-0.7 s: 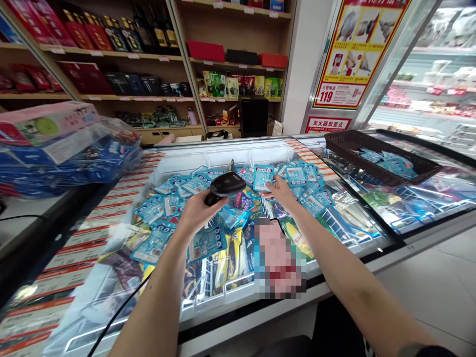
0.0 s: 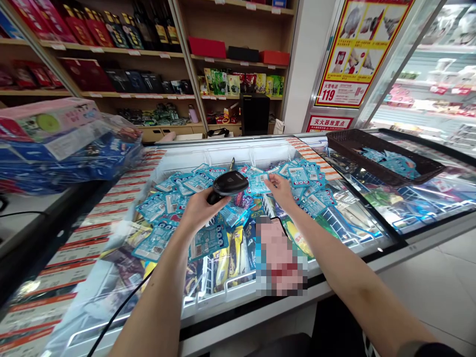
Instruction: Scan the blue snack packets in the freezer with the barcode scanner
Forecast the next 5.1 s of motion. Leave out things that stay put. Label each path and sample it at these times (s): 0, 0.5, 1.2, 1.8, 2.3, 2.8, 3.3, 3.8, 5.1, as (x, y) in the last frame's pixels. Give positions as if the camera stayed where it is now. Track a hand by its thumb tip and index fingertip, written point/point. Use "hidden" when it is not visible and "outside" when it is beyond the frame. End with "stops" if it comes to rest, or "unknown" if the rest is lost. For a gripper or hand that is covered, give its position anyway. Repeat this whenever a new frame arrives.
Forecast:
black barcode scanner: (228, 184) (229, 185) (235, 189) (225, 182) (219, 179) (207, 176) (197, 175) (200, 176) (232, 186)
blue snack packet: (257, 183) (258, 184) (260, 184) (268, 175) (292, 168) stops
blue snack packet: hidden hidden hidden (248, 175) (248, 175) (248, 175) (248, 175) (245, 179) (256, 181)
left hand: (231, 199)/(222, 201) (232, 200)/(223, 202) (238, 202)/(228, 205) (228, 197)/(220, 200) (222, 194)/(214, 198) (211, 190)/(204, 192) (203, 189)/(198, 194) (205, 189)/(200, 194) (234, 201)/(224, 204)
right hand: (265, 180)/(265, 181) (265, 184)/(265, 177) (265, 185)/(263, 178) (276, 176)/(278, 164) (297, 170)/(299, 163) (280, 177)/(281, 169) (234, 199)/(236, 184) (238, 195)/(240, 192) (262, 185)/(265, 184)

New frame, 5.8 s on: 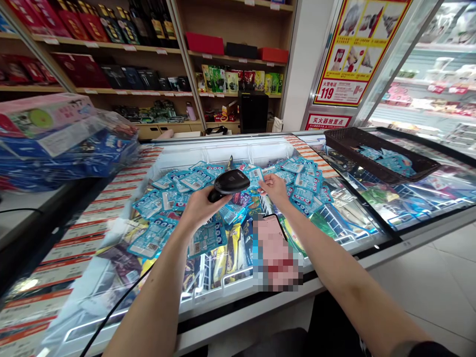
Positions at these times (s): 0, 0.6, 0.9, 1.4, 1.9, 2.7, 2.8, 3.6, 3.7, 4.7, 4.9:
black barcode scanner: (230, 182) (228, 182) (228, 181) (218, 176) (219, 176) (196, 170) (193, 170) (197, 193) (202, 198) (209, 197) (217, 190)
blue snack packet: (255, 178) (257, 173) (274, 171) (285, 166) stops
blue snack packet: (205, 238) (205, 238) (205, 238) (205, 238) (205, 238) (205, 238) (205, 238) (206, 237) (208, 237) (244, 193) (249, 182)
left hand: (232, 197)/(223, 200) (231, 197)/(223, 198) (230, 196)/(221, 198) (221, 191)/(213, 193) (221, 191)/(211, 195) (202, 185)/(195, 192) (198, 187)/(191, 194) (201, 211)/(193, 211) (204, 215)/(195, 214) (212, 214)/(203, 215) (222, 208)/(213, 208)
right hand: (258, 181)/(263, 181) (266, 174)/(268, 172) (285, 166)/(284, 163) (296, 167)/(293, 162) (288, 170)/(294, 160) (253, 190)/(251, 190) (249, 197)/(246, 195) (222, 240)/(218, 222) (227, 230)/(227, 224) (250, 195)/(254, 199) (257, 190)/(257, 187)

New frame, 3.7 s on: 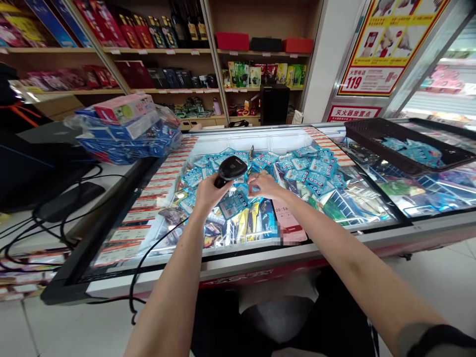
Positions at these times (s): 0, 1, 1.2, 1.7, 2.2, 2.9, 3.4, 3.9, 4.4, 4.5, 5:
black barcode scanner: (231, 170) (236, 169) (242, 164) (259, 160) (258, 160) (256, 158) stops
blue snack packet: (234, 202) (263, 171) (268, 162) (274, 165) (275, 160) (276, 158) (277, 158) stops
left hand: (233, 181)/(226, 182) (239, 181)/(231, 183) (246, 178)/(239, 179) (262, 170)/(254, 173) (261, 170)/(253, 174) (259, 168)/(251, 173) stops
right hand: (248, 198)/(249, 194) (268, 172)/(271, 176) (274, 169)/(274, 167) (275, 170)/(279, 167) (276, 168)/(279, 166) stops

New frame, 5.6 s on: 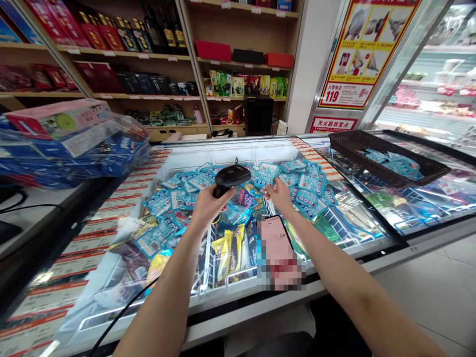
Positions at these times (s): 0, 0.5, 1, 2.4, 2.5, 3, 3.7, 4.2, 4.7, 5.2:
black barcode scanner: (231, 178) (219, 176) (202, 175) (190, 176) (191, 176) (199, 176) (223, 182) (233, 186) (234, 187) (230, 183)
blue snack packet: (266, 176) (297, 172) (300, 173) (289, 168) (289, 168) (289, 168) hidden hidden hidden hidden
blue snack packet: hidden hidden hidden (222, 178) (224, 178) (242, 179) (265, 172) stops
left hand: (236, 191)/(229, 196) (224, 190)/(218, 194) (208, 187)/(205, 193) (198, 187)/(195, 195) (199, 187)/(195, 196) (205, 188)/(201, 195) (227, 195)/(221, 198) (233, 200)/(226, 201) (234, 201)/(225, 203) (231, 198)/(224, 200)
right hand: (266, 184)/(267, 182) (293, 170)/(301, 166) (296, 175)/(308, 168) (222, 182)/(223, 170) (224, 185)/(226, 171) (245, 177)/(250, 169) (269, 176)/(277, 175) stops

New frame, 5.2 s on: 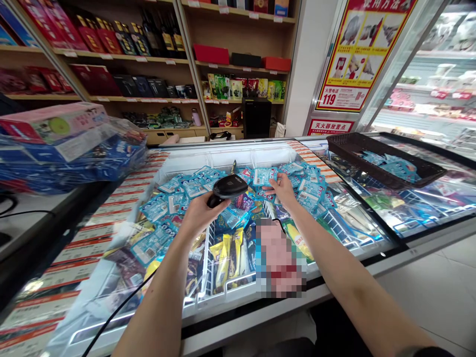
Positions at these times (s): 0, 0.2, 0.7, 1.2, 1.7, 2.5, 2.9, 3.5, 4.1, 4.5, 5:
black barcode scanner: (228, 187) (217, 182) (210, 181) (206, 180) (196, 179) (202, 180) (205, 182) (210, 182) (230, 183) stops
blue snack packet: (264, 177) (269, 175) (274, 173) (270, 172) (270, 172) (270, 172) (270, 172) hidden hidden hidden hidden
blue snack packet: hidden hidden hidden (240, 180) (240, 180) (239, 182) (238, 183) (255, 177) (260, 175) stops
left hand: (230, 202)/(222, 204) (221, 196)/(214, 199) (215, 194)/(208, 199) (211, 194)/(205, 198) (202, 192)/(198, 199) (207, 192)/(203, 198) (210, 194)/(204, 199) (215, 195)/(208, 201) (235, 195)/(227, 202) stops
right hand: (269, 179)/(275, 177) (273, 177)/(279, 173) (276, 179)/(277, 171) (266, 187)/(263, 187) (236, 193)/(223, 186) (245, 189)/(244, 176) (244, 193)/(239, 178) (257, 181)/(264, 182) stops

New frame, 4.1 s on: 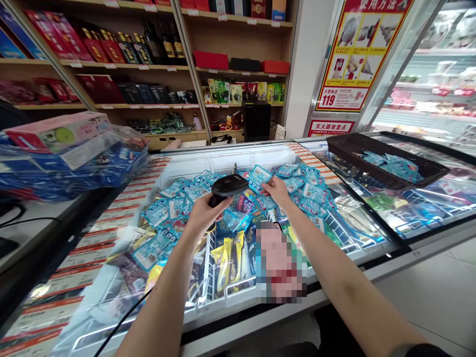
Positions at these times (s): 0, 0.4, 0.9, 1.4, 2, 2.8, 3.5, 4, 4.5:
black barcode scanner: (228, 187) (233, 188) (232, 188) (224, 185) (211, 184) (198, 184) (185, 184) stops
blue snack packet: (259, 178) (259, 178) (258, 178) (260, 179) (270, 183) (268, 185) (261, 185) stops
left hand: (233, 200)/(226, 206) (238, 200)/(229, 206) (237, 201)/(228, 207) (229, 199)/(223, 203) (216, 198)/(211, 202) (205, 197)/(200, 203) (194, 196)/(191, 201) stops
right hand: (260, 183)/(266, 185) (260, 184)/(265, 185) (259, 185)/(266, 187) (263, 182)/(268, 176) (268, 183)/(270, 179) (261, 181)/(263, 184) (227, 207)/(217, 199) (227, 204)/(227, 200) (235, 202)/(235, 202)

